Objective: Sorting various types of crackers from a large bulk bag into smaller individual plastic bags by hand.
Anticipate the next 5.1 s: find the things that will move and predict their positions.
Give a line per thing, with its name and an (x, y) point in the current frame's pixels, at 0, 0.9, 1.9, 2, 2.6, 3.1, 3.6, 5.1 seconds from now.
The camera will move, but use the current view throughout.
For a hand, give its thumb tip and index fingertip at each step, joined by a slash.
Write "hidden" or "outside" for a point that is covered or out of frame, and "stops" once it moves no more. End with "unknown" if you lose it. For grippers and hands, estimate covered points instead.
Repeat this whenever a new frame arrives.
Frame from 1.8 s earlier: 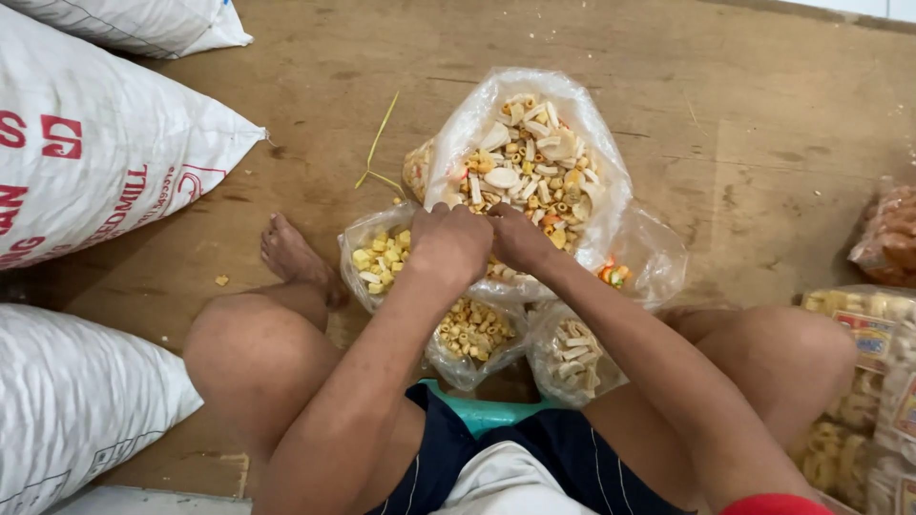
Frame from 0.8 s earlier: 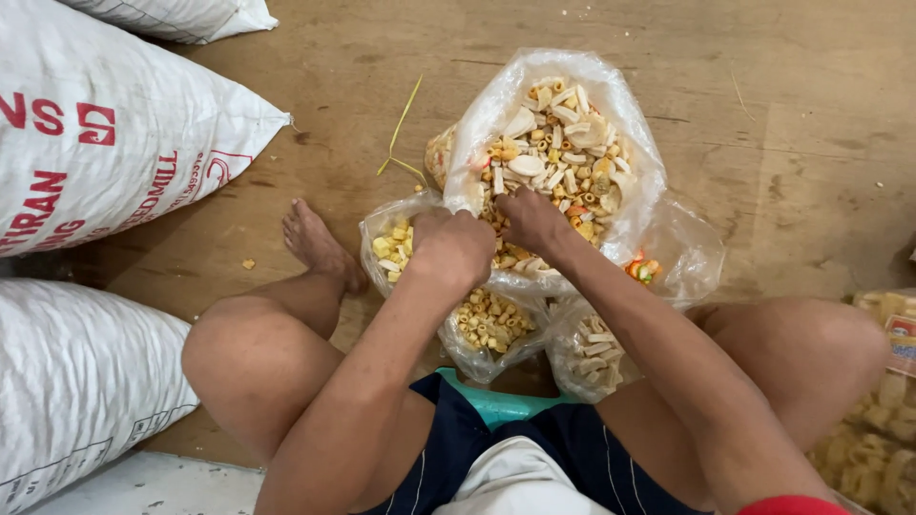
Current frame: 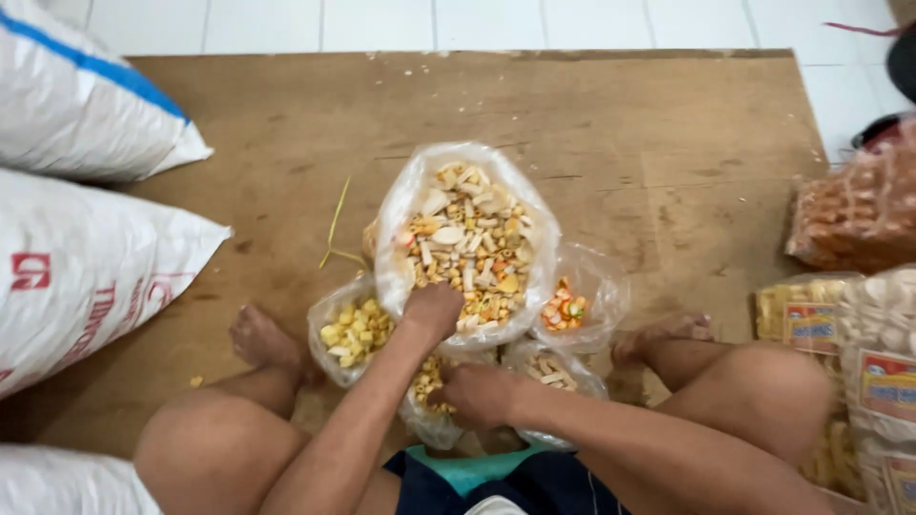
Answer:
left hand: (442, 316)/(447, 313) (439, 324)/(439, 304) (434, 323)/(437, 320) (433, 329)/(437, 323) (455, 347)/(451, 341) (431, 356)/(434, 356) (454, 311)/(454, 310) (428, 317)/(436, 322)
right hand: (462, 411)/(427, 402) (462, 396)/(456, 395) (461, 390)/(458, 388) (463, 389)/(459, 390) (496, 394)/(491, 388) (487, 320)/(474, 315) (456, 318)/(453, 311) (501, 303)/(503, 299)

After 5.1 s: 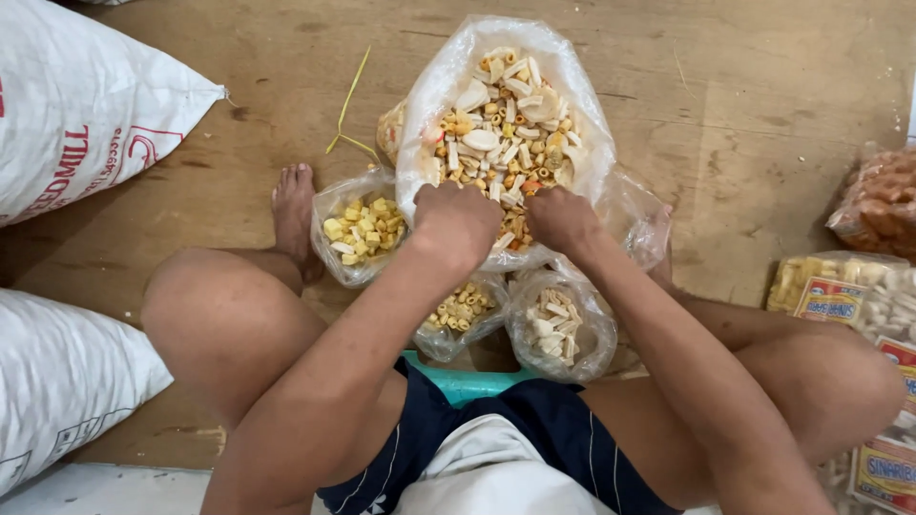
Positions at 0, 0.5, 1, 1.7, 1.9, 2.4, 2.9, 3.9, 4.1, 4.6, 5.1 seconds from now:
left hand: (467, 229)/(471, 236) (444, 226)/(448, 230) (469, 201)/(473, 206) (480, 193)/(481, 196) (479, 213)/(486, 212) (436, 277)/(438, 261) (463, 224)/(467, 233) (546, 258)/(534, 249) (535, 257)/(514, 253) (465, 227)/(468, 221) (476, 220)/(487, 220)
right hand: (532, 226)/(534, 221) (497, 237)/(489, 225) (495, 213)/(487, 202) (489, 213)/(491, 204) (487, 208)/(485, 200) (498, 265)/(490, 256) (561, 304)/(558, 278) (541, 265)/(550, 244) (524, 274)/(536, 257) (533, 323)/(530, 287) (519, 301)/(513, 294)

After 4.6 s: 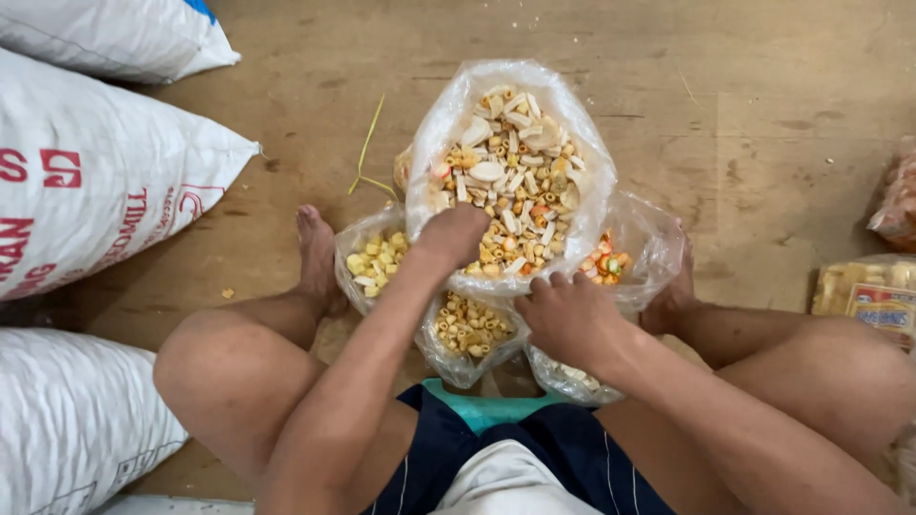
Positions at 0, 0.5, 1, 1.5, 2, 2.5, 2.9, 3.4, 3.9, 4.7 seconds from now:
left hand: (469, 252)/(472, 246) (483, 245)/(494, 244) (477, 247)/(484, 248) (474, 248)/(481, 238) (485, 245)/(489, 235) (535, 256)/(517, 231) (511, 198)/(501, 187) (503, 184)/(502, 188) (517, 220)/(523, 207) (523, 203)/(530, 218)
right hand: (535, 341)/(530, 307) (519, 320)/(513, 314) (532, 314)/(524, 312) (532, 318)/(524, 312) (554, 303)/(546, 293) (531, 261)/(521, 235) (535, 234)/(533, 216) (535, 236)/(532, 222) (548, 252)/(543, 238) (556, 246)/(536, 234)

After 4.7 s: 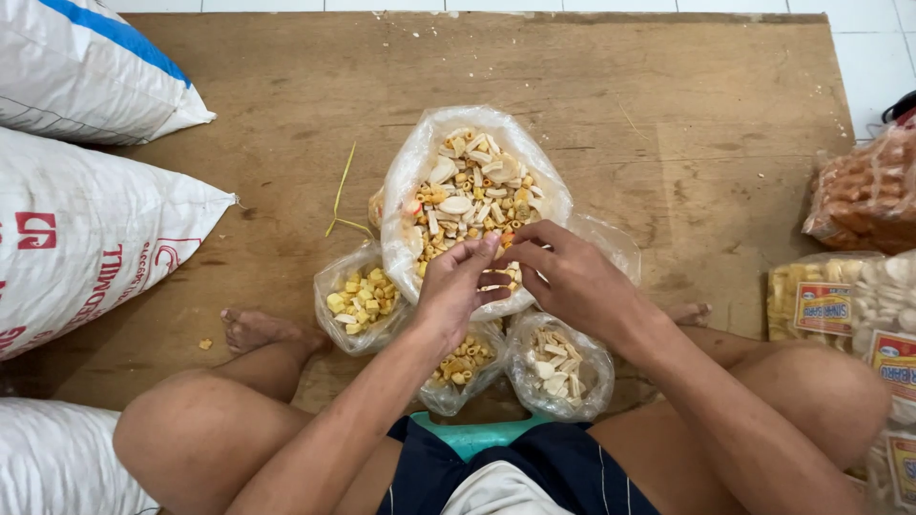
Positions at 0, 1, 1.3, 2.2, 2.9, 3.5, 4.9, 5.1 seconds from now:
orange tube cracker: hidden (516, 258) (515, 260) (515, 244) (538, 232) (521, 233) (558, 238) (554, 234)
small pale yellow tube cracker: hidden hidden hidden hidden hidden (490, 239) (526, 235) (525, 233)
left hand: (491, 235)/(499, 247) (501, 257)/(498, 252) (500, 251)/(501, 259) (491, 251)/(485, 237) (503, 266)/(487, 222) (491, 250)/(478, 222) (530, 247)/(518, 229) (523, 241)/(518, 224)
right hand: (524, 271)/(505, 261) (511, 269)/(506, 248) (507, 269)/(497, 249) (503, 249)/(509, 239) (526, 251)/(529, 235) (518, 252)/(511, 229) (557, 253)/(541, 230) (561, 249)/(543, 225)

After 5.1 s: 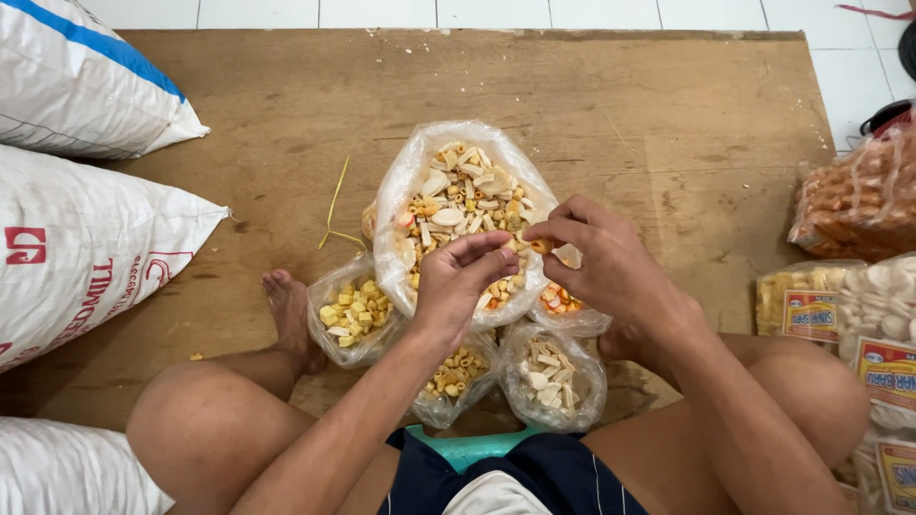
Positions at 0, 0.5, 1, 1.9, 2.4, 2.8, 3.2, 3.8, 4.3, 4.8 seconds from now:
round white disc cracker: (447, 217) (447, 217) (447, 217) (447, 217) (447, 217) (447, 217) (450, 224) (457, 235) (500, 215) (524, 209)
orange tube cracker: (541, 246) (542, 258) (536, 257) (514, 262) hidden hidden hidden hidden hidden hidden
small pale yellow tube cracker: (512, 245) (507, 259) (516, 257) (497, 264) hidden hidden hidden hidden hidden hidden
left hand: (511, 253)/(505, 236) (510, 274)/(497, 240) (521, 277)/(505, 230) (499, 272)/(489, 241) (418, 222)/(425, 225) (401, 223)/(408, 226) (426, 210)/(431, 209) (426, 218)/(421, 202) (519, 244)/(491, 181) (534, 239)/(496, 187)
right hand: (548, 260)/(530, 237) (540, 276)/(537, 251) (524, 273)/(524, 245) (498, 277)/(489, 253) (483, 385)/(463, 333) (492, 302)/(478, 273) (432, 273)/(440, 263) (477, 241)/(474, 222) (522, 220)/(521, 184) (570, 192)/(552, 171)

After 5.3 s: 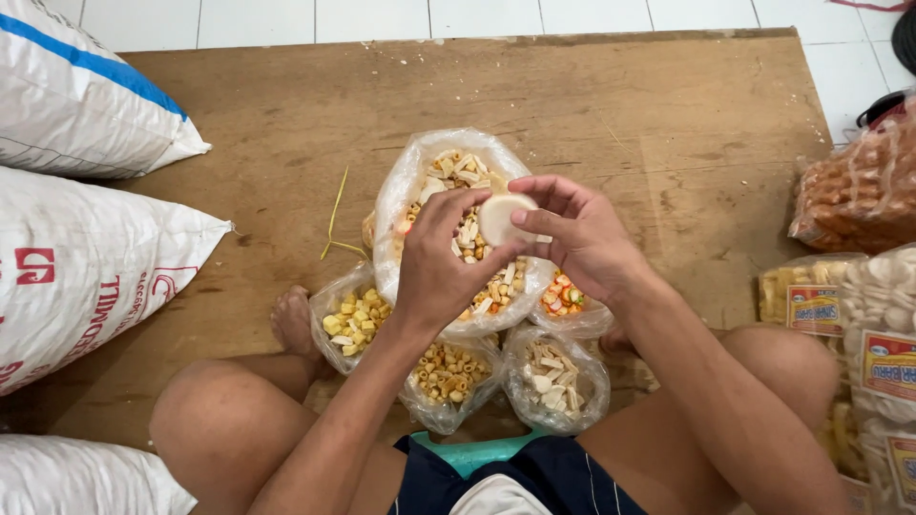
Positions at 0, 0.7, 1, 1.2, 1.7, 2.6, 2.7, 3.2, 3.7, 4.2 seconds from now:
round white disc cracker: (508, 222) (504, 206) (517, 209) (503, 215) (460, 218) (461, 236) (464, 230) (485, 217) (497, 214) (505, 215)
left hand: (519, 247)/(487, 196) (524, 241)/(485, 174) (536, 241)/(499, 176) (524, 249)/(487, 180) (485, 246)/(443, 187) (498, 255)/(447, 205) (501, 252)/(451, 202) (515, 244)/(475, 180) (524, 242)/(490, 177) (524, 243)/(491, 180)
right hand: (513, 218)/(513, 182) (538, 182)/(515, 178) (537, 200)/(510, 188) (519, 207)/(501, 192) (493, 191)/(480, 177) (473, 236)/(462, 217) (478, 227)/(470, 214) (512, 204)/(500, 210) (517, 204)/(501, 191) (513, 218)/(499, 185)

